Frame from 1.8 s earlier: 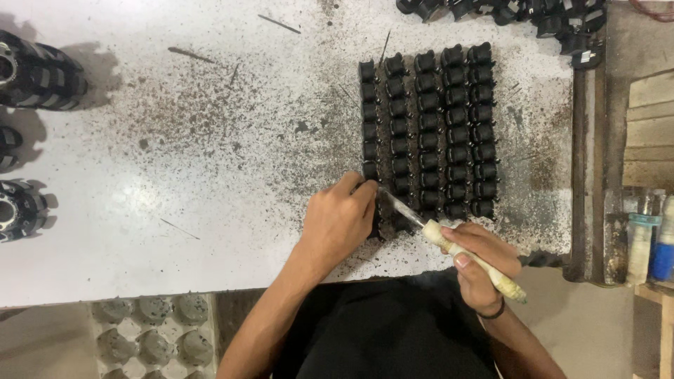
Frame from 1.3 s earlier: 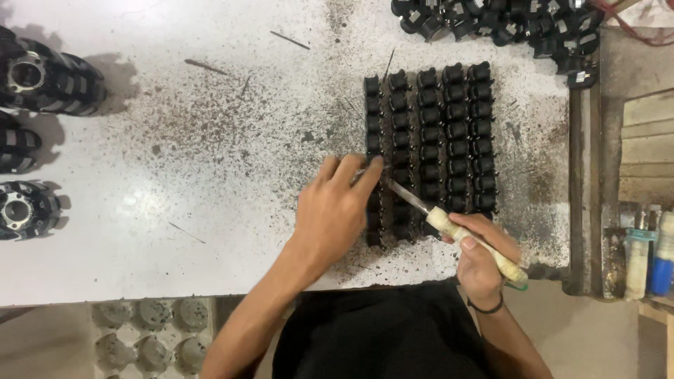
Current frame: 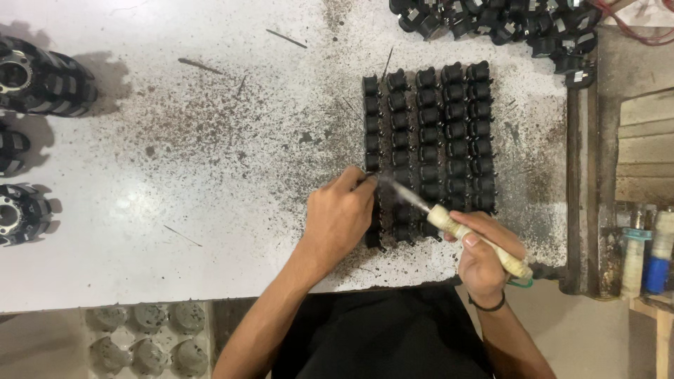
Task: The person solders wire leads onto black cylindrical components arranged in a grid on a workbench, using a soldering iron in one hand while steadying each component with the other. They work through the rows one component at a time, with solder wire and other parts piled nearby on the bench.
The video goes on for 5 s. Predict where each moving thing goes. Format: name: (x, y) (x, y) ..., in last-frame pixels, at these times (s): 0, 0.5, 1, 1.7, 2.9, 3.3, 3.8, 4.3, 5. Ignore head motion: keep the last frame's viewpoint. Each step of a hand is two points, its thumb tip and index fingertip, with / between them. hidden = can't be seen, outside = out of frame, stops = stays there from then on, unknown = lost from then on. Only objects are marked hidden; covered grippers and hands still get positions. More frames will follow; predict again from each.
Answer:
soldering iron with cream handle: (451, 225) (447, 227) (447, 205) (447, 207) (445, 205) (454, 187) (444, 187) (447, 183) (450, 182)
thin solder wire: hidden hidden (297, 285) (301, 274) (305, 272) (302, 269) (298, 265) (303, 266) (306, 263)
left hand: (366, 189)/(371, 181) (365, 187)/(371, 179) (361, 162)/(384, 141) (368, 169)/(376, 162) (365, 166)/(372, 158) (363, 159)/(384, 145) (360, 151)/(372, 144) (368, 150)/(375, 144) (366, 150)/(372, 143)
right hand: (472, 237)/(460, 216) (465, 238)/(453, 214) (469, 216)/(458, 196) (469, 216)/(454, 196) (465, 215)/(451, 194) (484, 195)/(471, 175) (466, 197)/(453, 178) (472, 191)/(455, 172) (472, 191)/(458, 172)

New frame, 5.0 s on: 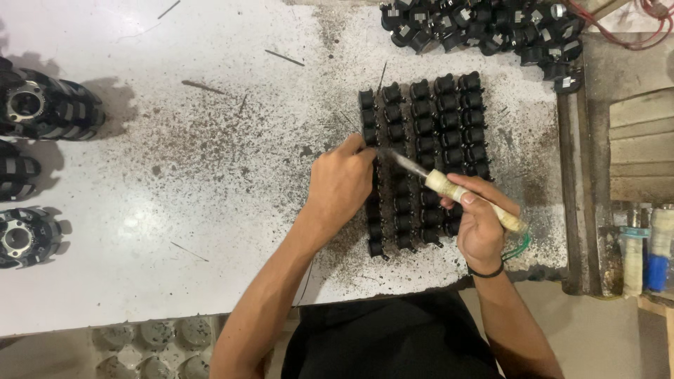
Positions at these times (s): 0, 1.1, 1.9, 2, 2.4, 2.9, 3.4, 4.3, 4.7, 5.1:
soldering iron with cream handle: (448, 188) (440, 171) (441, 168) (447, 164) (441, 166) (440, 146) (437, 145) (436, 147) (449, 130) (436, 133)
thin solder wire: (310, 274) (303, 263) (312, 261) (313, 261) (309, 264) (303, 251) (305, 251) (307, 254) (301, 258) (301, 243)
left hand: (364, 160)/(370, 154) (358, 142)/(368, 134) (363, 140)/(370, 135) (359, 139)/(370, 132) (368, 132)/(367, 133) (364, 96)/(378, 82) (366, 113)/(371, 112) (365, 113)/(368, 112) (367, 91)/(374, 91) (355, 99)/(369, 90)
right hand: (470, 196)/(455, 178) (460, 177)/(447, 160) (466, 172)/(451, 155) (467, 172)/(453, 155) (464, 172)/(448, 155) (457, 152)/(446, 136) (455, 149)/(442, 133) (453, 150)/(441, 135) (472, 134)/(460, 117) (449, 132)/(440, 115)

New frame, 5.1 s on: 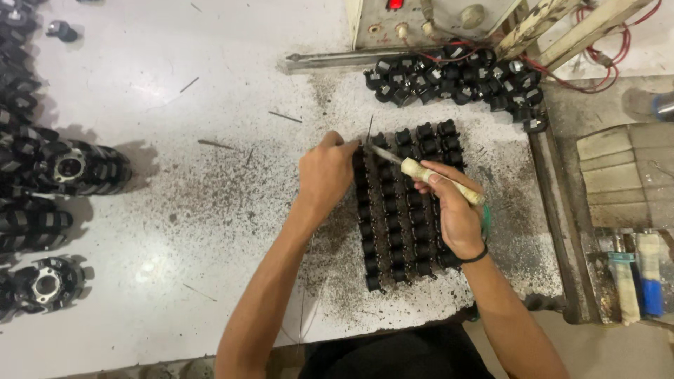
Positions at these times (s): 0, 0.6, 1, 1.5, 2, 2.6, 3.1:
soldering iron with cream handle: (421, 174) (422, 172) (424, 170) (439, 163) (441, 155) (438, 158) (446, 159)
thin solder wire: (304, 282) (317, 271) (321, 246) (323, 244) (313, 280) (312, 295) (314, 296)
left hand: (347, 148)/(360, 140) (357, 147)/(359, 146) (357, 144)/(360, 146) (360, 138)/(358, 142) (365, 126)/(381, 111) (373, 137)/(377, 137) (374, 141)/(375, 143)
right hand: (433, 172)/(423, 158) (436, 172)/(425, 159) (438, 169)/(426, 155) (460, 164)/(449, 151) (453, 148)/(440, 136) (453, 156)/(440, 144) (456, 155)/(443, 144)

